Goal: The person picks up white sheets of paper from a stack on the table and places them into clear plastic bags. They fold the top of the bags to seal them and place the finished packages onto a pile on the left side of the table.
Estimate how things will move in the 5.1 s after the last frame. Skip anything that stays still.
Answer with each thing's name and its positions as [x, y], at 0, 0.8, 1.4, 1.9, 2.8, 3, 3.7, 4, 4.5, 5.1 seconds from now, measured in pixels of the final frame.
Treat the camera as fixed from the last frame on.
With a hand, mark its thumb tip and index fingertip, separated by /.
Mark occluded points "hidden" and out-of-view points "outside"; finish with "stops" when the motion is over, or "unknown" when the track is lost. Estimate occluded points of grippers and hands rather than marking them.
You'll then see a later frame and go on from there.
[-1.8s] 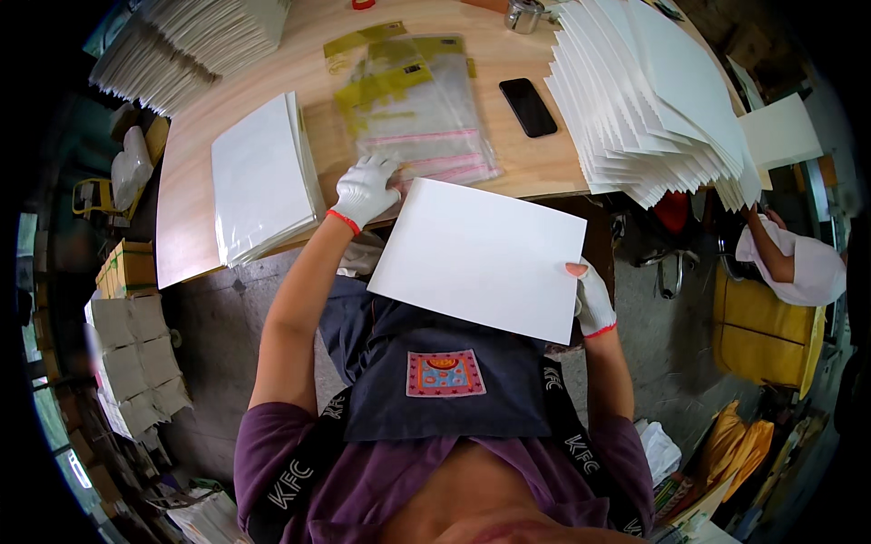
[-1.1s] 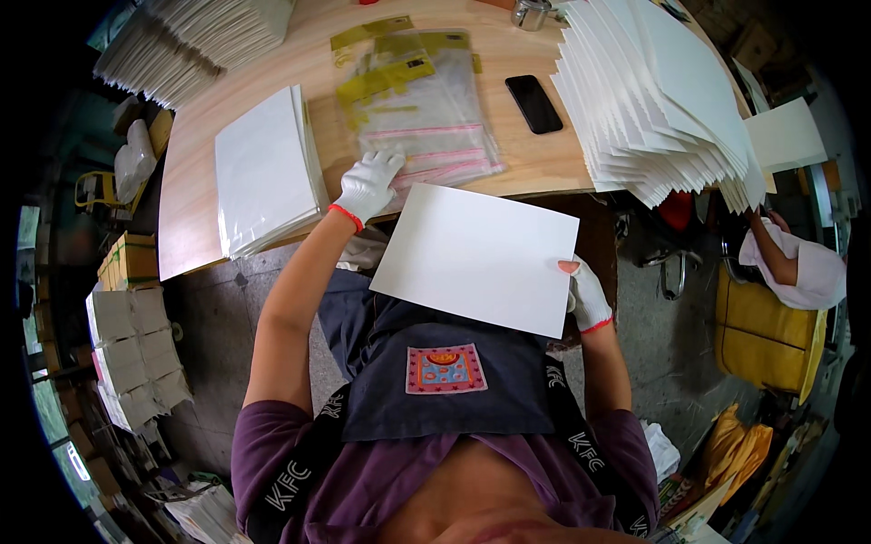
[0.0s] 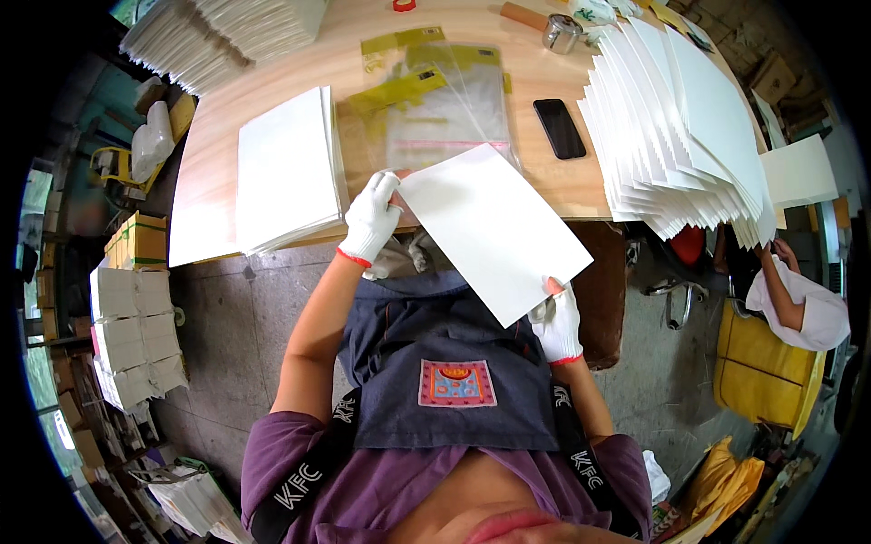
white paper sheet: [493, 228] [465, 185] [442, 163] [446, 172] [434, 184] [436, 173] [429, 133] [280, 123] [284, 167] [288, 168]
clear plastic bag with yellow header: [419, 133] [459, 177] [442, 166] [446, 174] [434, 184] [436, 173] [429, 133] [280, 123] [284, 167] [288, 168]
left hand: [391, 196]/[402, 172] [471, 261]/[474, 251] [414, 247]/[422, 247] [405, 266]/[404, 271] [393, 248]/[390, 240] [392, 234]/[395, 225] [372, 158]/[367, 158] [230, 194]/[233, 185] [241, 232]/[239, 224] [280, 218]/[255, 188]
right hand: [550, 279]/[544, 266] [508, 256]/[496, 248] [428, 255]/[431, 248] [612, 302]/[614, 303] [510, 229]/[517, 226] [482, 246]/[487, 225] [457, 225]/[465, 200] [458, 230]/[467, 197] [458, 230]/[468, 196] [461, 225]/[467, 189]

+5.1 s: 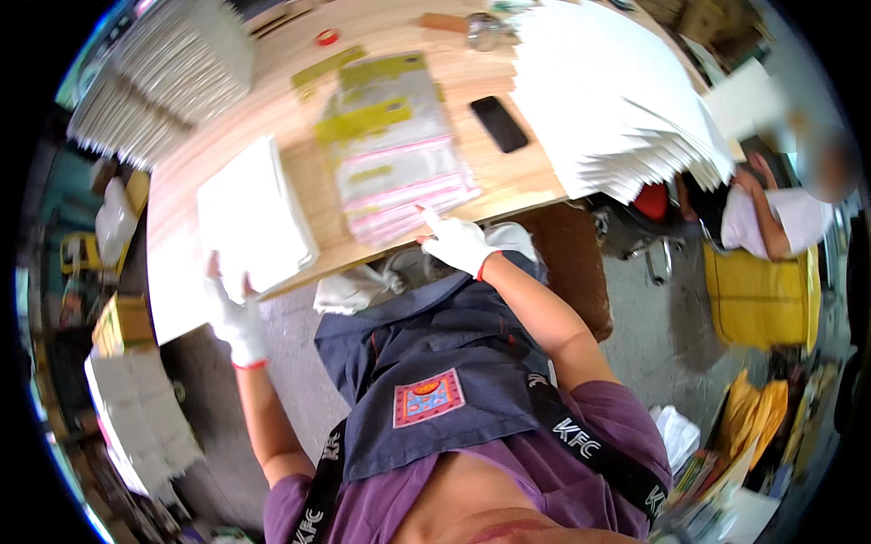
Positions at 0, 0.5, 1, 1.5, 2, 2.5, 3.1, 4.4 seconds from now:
white paper sheet: [646, 71] [650, 75] [652, 94] [613, 114] [474, 237] [473, 226] [466, 238] [413, 191]
clear plastic bag with yellow header: [381, 166] [381, 166] [377, 161] [377, 160] [379, 157] [379, 154] [401, 182] [413, 193]
left hand: [252, 274]/[221, 251] [400, 238]/[393, 208] [375, 223]/[380, 203] [366, 220]/[371, 207] [359, 220]/[361, 205] [366, 218]/[381, 197] [448, 243]/[446, 226] [373, 287]/[370, 280]
right hand: [425, 240]/[422, 205] [633, 104]/[633, 89] [653, 193]/[639, 209] [670, 187]/[665, 171] [546, 259]/[534, 247] [536, 259]/[528, 245] [522, 277]/[509, 274] [580, 281]/[587, 279]

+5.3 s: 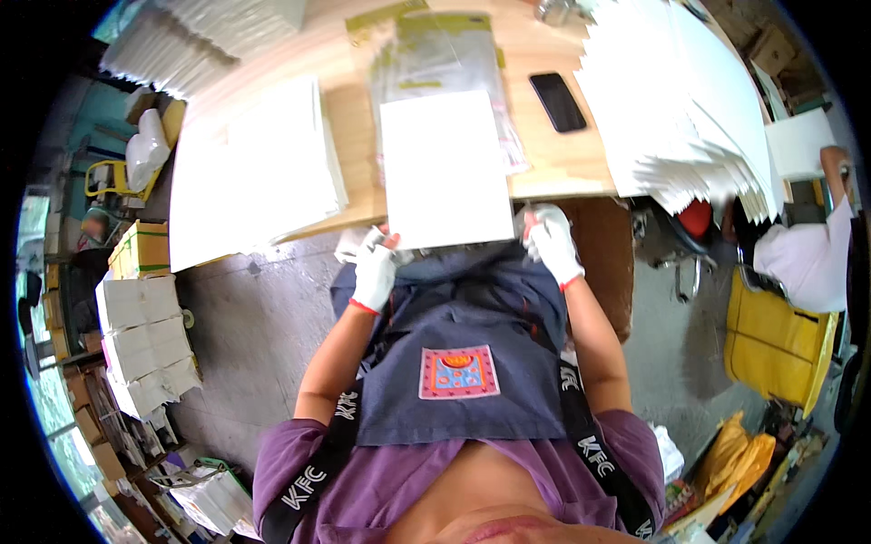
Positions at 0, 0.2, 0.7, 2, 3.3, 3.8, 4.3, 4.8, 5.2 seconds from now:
white paper sheet: [445, 169] [426, 150] [280, 154] stops
clear plastic bag with yellow header: [445, 169] [426, 150] [280, 154] stops
white paper sheet: [721, 84] [721, 84] [721, 84] [721, 84] [721, 84] [721, 84] [721, 84] [729, 92] [734, 118]
pile of clear plastic bags: [442, 61] [442, 61] [442, 61] [453, 92] [447, 111] [460, 105] [446, 107] stops
left hand: [395, 233]/[392, 224] [372, 224]/[371, 208] [255, 224]/[242, 205] [408, 79]/[413, 74] [445, 160]/[463, 148] [438, 181]/[454, 159] [436, 184]/[443, 156] [440, 202]/[439, 172] [427, 186]/[427, 165]
right hand: [531, 220]/[531, 228] [489, 226]/[476, 221] [341, 192]/[360, 211] [573, 279]/[579, 270] [397, 448]/[369, 415] [354, 477]/[358, 430] [383, 478]/[347, 474] [708, 115]/[714, 105] [711, 214]/[717, 211]

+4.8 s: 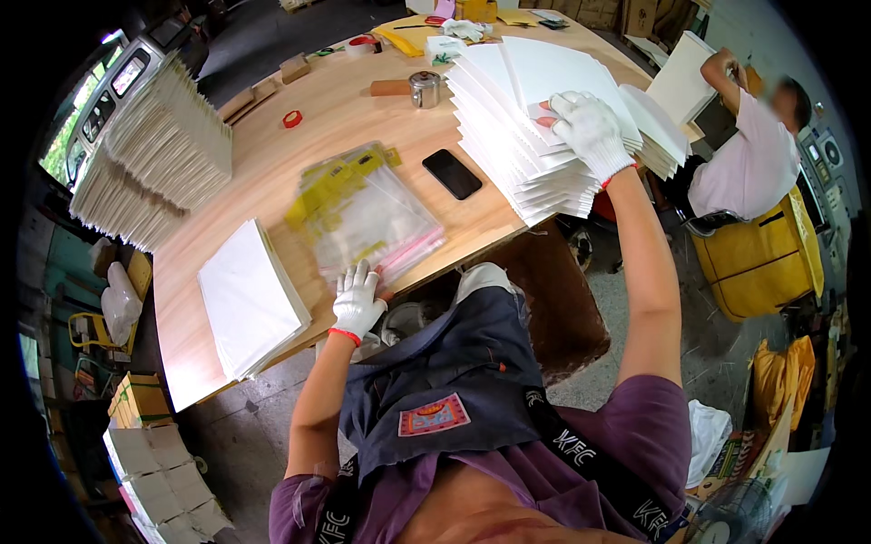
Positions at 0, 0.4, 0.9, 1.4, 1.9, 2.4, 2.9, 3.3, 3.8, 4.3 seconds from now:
white paper sheet: [569, 87] [566, 109] [587, 105] [455, 279] [449, 252] [447, 252] [450, 253] [450, 258] [440, 272] [387, 236]
clear plastic bag with yellow header: hidden [357, 224] [360, 225] [358, 226] [357, 208] [359, 207] [364, 204] [363, 208] [370, 222] [382, 230]
left hand: [385, 299]/[376, 274] [370, 289]/[364, 272] [358, 282]/[358, 263] [350, 285]/[351, 266] [330, 262]/[327, 256] [360, 255]/[346, 248] [351, 249]/[355, 238] [357, 266]/[364, 245] [387, 258]/[394, 243] [416, 314]/[420, 309]
right hand: [554, 120]/[556, 108] [581, 197]/[586, 191] [627, 157]/[625, 150] [524, 270]/[509, 262] [515, 272]/[508, 274] [516, 271]/[510, 275] [513, 272]/[507, 264] [508, 280]/[500, 272] [508, 294]/[495, 290] [441, 294]/[428, 292]

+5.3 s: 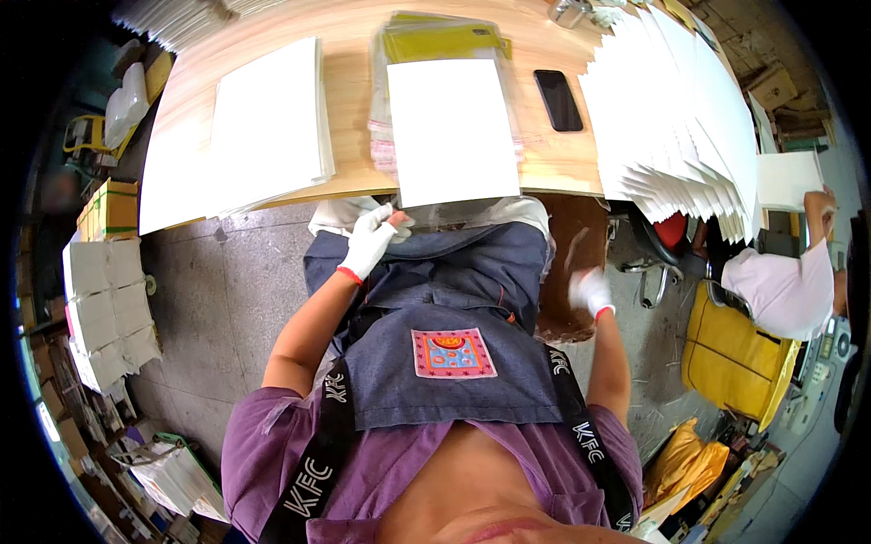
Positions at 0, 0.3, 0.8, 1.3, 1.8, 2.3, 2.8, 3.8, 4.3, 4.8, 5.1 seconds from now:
white paper sheet: [452, 131] [450, 128] [439, 144] [273, 101] [265, 125] stops
clear plastic bag with yellow header: [450, 125] [450, 124] [440, 137] [273, 101] [265, 125] stops
white paper sheet: [716, 109] [716, 109] [716, 109] [716, 109] [716, 109] [719, 114] [715, 111] [553, 186] [512, 189] [501, 193] [491, 202]
clear plastic bag with yellow header: hidden hidden hidden [443, 96] [443, 96] [443, 96] [443, 96] [434, 81] [450, 85] [450, 87] [445, 102]
left hand: [398, 214]/[400, 217] [401, 217]/[408, 207] [388, 211]/[386, 206] [216, 195]/[217, 182] [227, 236]/[218, 227] [297, 233]/[291, 216] [314, 230]/[315, 217] [423, 140]/[428, 126] [421, 129]/[441, 118] [413, 160]/[413, 129] [460, 172]/[480, 164]
right hand: [581, 280]/[583, 278] [542, 245]/[551, 232] [516, 195]/[516, 208] [354, 145]/[353, 151] [523, 127]/[509, 132] [711, 145]/[719, 139] [713, 138]/[720, 130] [643, 254]/[636, 234] [566, 252]/[560, 242] [545, 257]/[539, 254] [533, 265]/[523, 262]

